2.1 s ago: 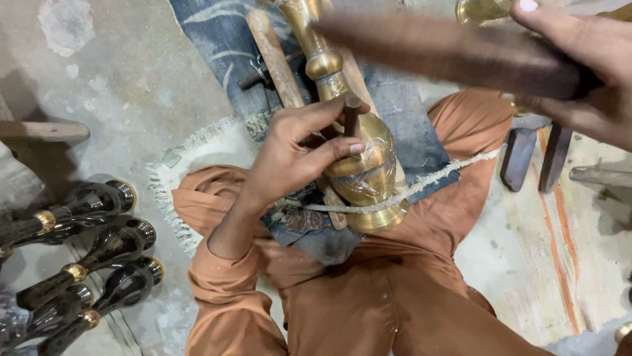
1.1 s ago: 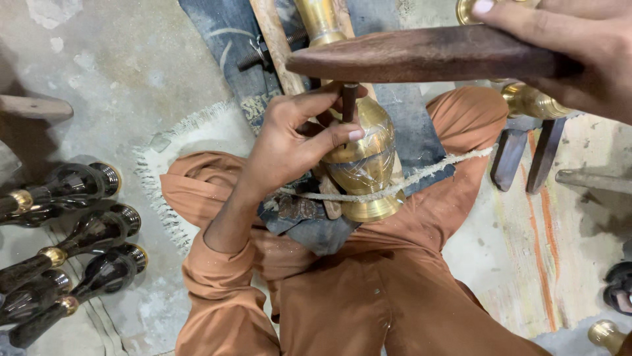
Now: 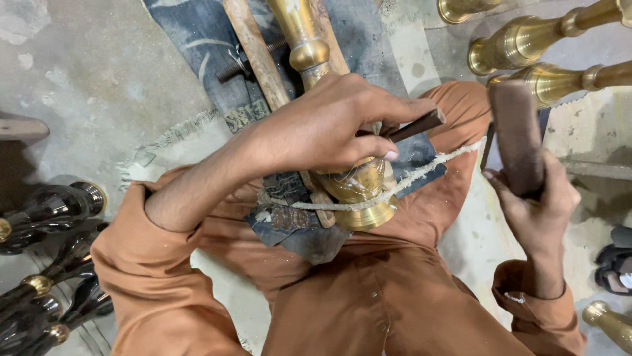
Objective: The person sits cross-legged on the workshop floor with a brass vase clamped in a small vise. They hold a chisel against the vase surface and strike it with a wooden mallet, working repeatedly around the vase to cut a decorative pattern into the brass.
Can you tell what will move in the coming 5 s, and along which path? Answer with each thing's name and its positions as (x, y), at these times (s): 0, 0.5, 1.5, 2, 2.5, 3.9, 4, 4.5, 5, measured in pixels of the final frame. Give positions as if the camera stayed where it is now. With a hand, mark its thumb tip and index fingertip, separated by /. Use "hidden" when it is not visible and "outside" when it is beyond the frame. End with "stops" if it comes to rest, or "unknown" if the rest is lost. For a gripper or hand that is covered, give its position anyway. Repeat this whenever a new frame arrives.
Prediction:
dark metal chisel: (411, 130) (420, 145) (408, 162) (402, 168) (386, 172) (391, 147) (379, 130) (379, 155) (371, 148)
tapered wooden mallet: (516, 138) (502, 152) (479, 171) (483, 173) (467, 185) (542, 157) (545, 156) (513, 146) (467, 128)
left hand: (393, 157)/(432, 106) (393, 171)/(439, 132) (380, 175)/(445, 147) (375, 181)/(434, 157) (368, 183)/(420, 161) (373, 171)/(415, 125) (371, 162)/(404, 112) (362, 177)/(408, 145) (360, 168)/(387, 141)
right hand: (488, 177)/(531, 163) (479, 169)/(545, 154) (477, 175)/(513, 161) (487, 169)/(541, 144) (485, 178)/(547, 165) (492, 178)/(558, 151) (501, 179)/(570, 153) (560, 171)/(597, 144) (526, 139)/(540, 140)

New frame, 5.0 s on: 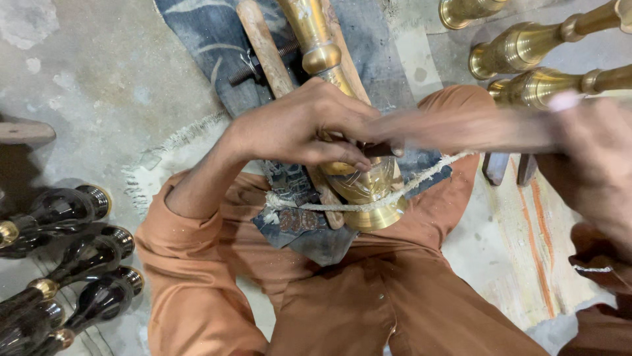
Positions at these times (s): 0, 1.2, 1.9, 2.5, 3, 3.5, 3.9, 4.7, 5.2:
dark metal chisel: (378, 150) (312, 120) (304, 134) (305, 123) (306, 121) (338, 112) (367, 132) (397, 142) (396, 155)
tapered wooden mallet: (469, 131) hidden (319, 50) (343, 18) (308, 24) (393, 38) (487, 54) (501, 131) (576, 148)
left hand: (366, 170)/(394, 143) (336, 135)/(320, 104) (329, 137)/(308, 114) (332, 132)/(305, 102) (335, 132)/(309, 103) (354, 139)/(344, 99) (365, 157)/(370, 119) (384, 167)/(417, 121) (380, 173)/(407, 144)

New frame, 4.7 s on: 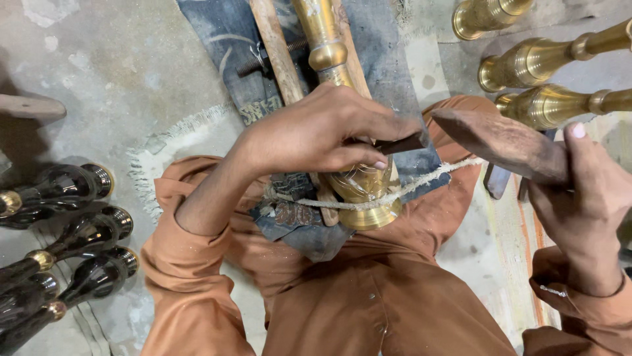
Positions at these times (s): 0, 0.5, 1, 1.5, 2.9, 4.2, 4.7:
dark metal chisel: (398, 145) (396, 158) (389, 166) (377, 168) hidden hidden (327, 190)
tapered wooden mallet: (506, 144) (579, 166) (573, 177) (577, 175) (448, 128) (391, 115) (436, 115)
engraved brass vase: (347, 113) (347, 113) (347, 113) (347, 113) (335, 99) (342, 102) (347, 112)
left hand: (383, 169)/(420, 126) (379, 175)/(408, 148) (366, 182)/(403, 157) (359, 180)/(393, 161) (334, 195)/(361, 170) (346, 190)/(368, 160) (315, 203)/(326, 175)
right hand: (536, 169)/(581, 136) (508, 163)/(582, 135) (501, 161)/(574, 131) (502, 157)/(541, 135) (409, 195)/(418, 156) (388, 193)/(385, 141) (425, 182)/(426, 149)

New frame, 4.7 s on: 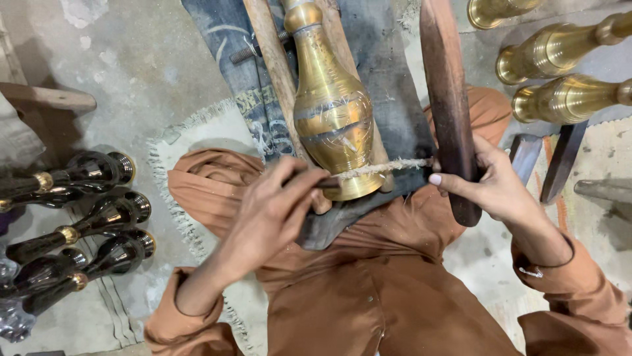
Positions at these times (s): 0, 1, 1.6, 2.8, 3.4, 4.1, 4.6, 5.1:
dark metal chisel: (326, 182) (383, 104) (378, 88) (339, 84) (331, 92) (332, 108) (328, 104) (327, 105)
tapered wooden mallet: (449, 109) (524, 88) (594, 76) (436, 30) (574, 34) (410, 65) (507, 33) (397, 64)
left hand: (314, 195)/(324, 166) (369, 130)/(404, 75) (371, 121)/(380, 93) (349, 105)/(342, 80) (344, 110)/(337, 87) (340, 119)/(333, 105) (340, 121)/(329, 106) (338, 123)/(326, 110)
right hand: (435, 179)/(438, 145) (506, 171)/(546, 111) (537, 144)/(585, 99) (547, 60)/(546, 39) (539, 72)/(532, 14) (530, 77)/(528, 18) (526, 79)/(525, 14) (529, 77)/(533, 9)

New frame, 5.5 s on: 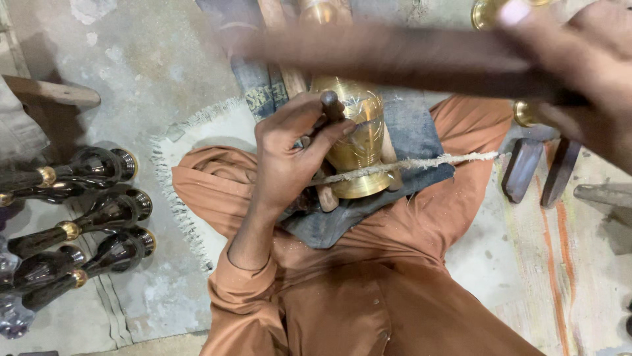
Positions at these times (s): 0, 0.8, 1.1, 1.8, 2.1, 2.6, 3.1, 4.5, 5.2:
dark metal chisel: (333, 107) (308, 92) (344, 77) (375, 85) (366, 86) (346, 89) (338, 99) (347, 103) (364, 79)
tapered wooden mallet: (405, 59) (449, 68) (514, 59) (592, 69) (451, 56) (415, 29) (519, 40) (434, 78) (613, 62)
left hand: (345, 125)/(333, 114) (334, 110)/(330, 95) (353, 103)/(354, 56) (373, 112)/(389, 64) (368, 112)/(371, 76) (358, 107)/(352, 71) (350, 113)/(341, 89) (353, 118)/(349, 92) (366, 108)/(362, 78)
right hand: (531, 78)/(526, 15) (554, 116)/(557, 60) (563, 138)/(613, 66) (558, 119)/(568, 103) (542, 92)/(548, 56) (520, 75)/(516, 21) (515, 79)/(497, 9) (523, 115)/(530, 61) (537, 98)/(567, 30)

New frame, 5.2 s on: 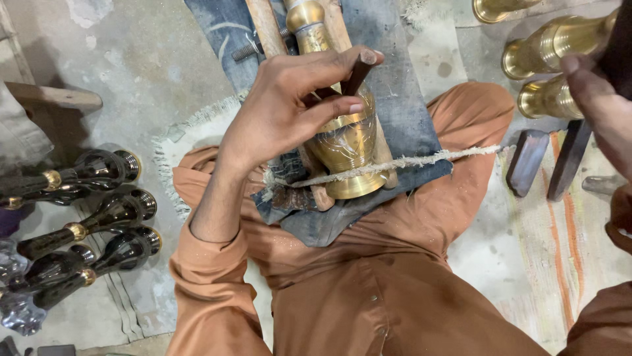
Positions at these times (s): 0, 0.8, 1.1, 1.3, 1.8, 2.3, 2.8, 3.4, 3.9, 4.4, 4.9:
dark metal chisel: (357, 76) (335, 94) (329, 93) (330, 97) (328, 99) (324, 100) (341, 103) (278, 120) (287, 117) (309, 109) (334, 89)
tapered wooden mallet: (619, 49) (394, 42) (462, 18) (383, 26) (433, 21) (589, 14) (399, 66) (363, 27) (333, 23) (410, 33) (435, 30)
left hand: (361, 105)/(355, 75) (347, 105)/(337, 81) (343, 106)/(333, 79) (344, 110)/(330, 82) (344, 113)/(331, 88) (340, 113)/(327, 80) (345, 117)/(336, 93) (302, 127)/(284, 103) (302, 124)/(287, 93) (329, 123)/(315, 89) (351, 101)/(343, 59)
right hand: (541, 89)/(570, 17) (510, 66)/(518, 19) (520, 54)/(520, 41) (516, 47)/(504, 56) (501, 66)/(496, 22) (527, 65)/(527, 6) (516, 96)/(511, 5) (379, 120)/(376, 78) (364, 121)/(374, 68) (416, 117)/(421, 81) (527, 82)/(529, 10)

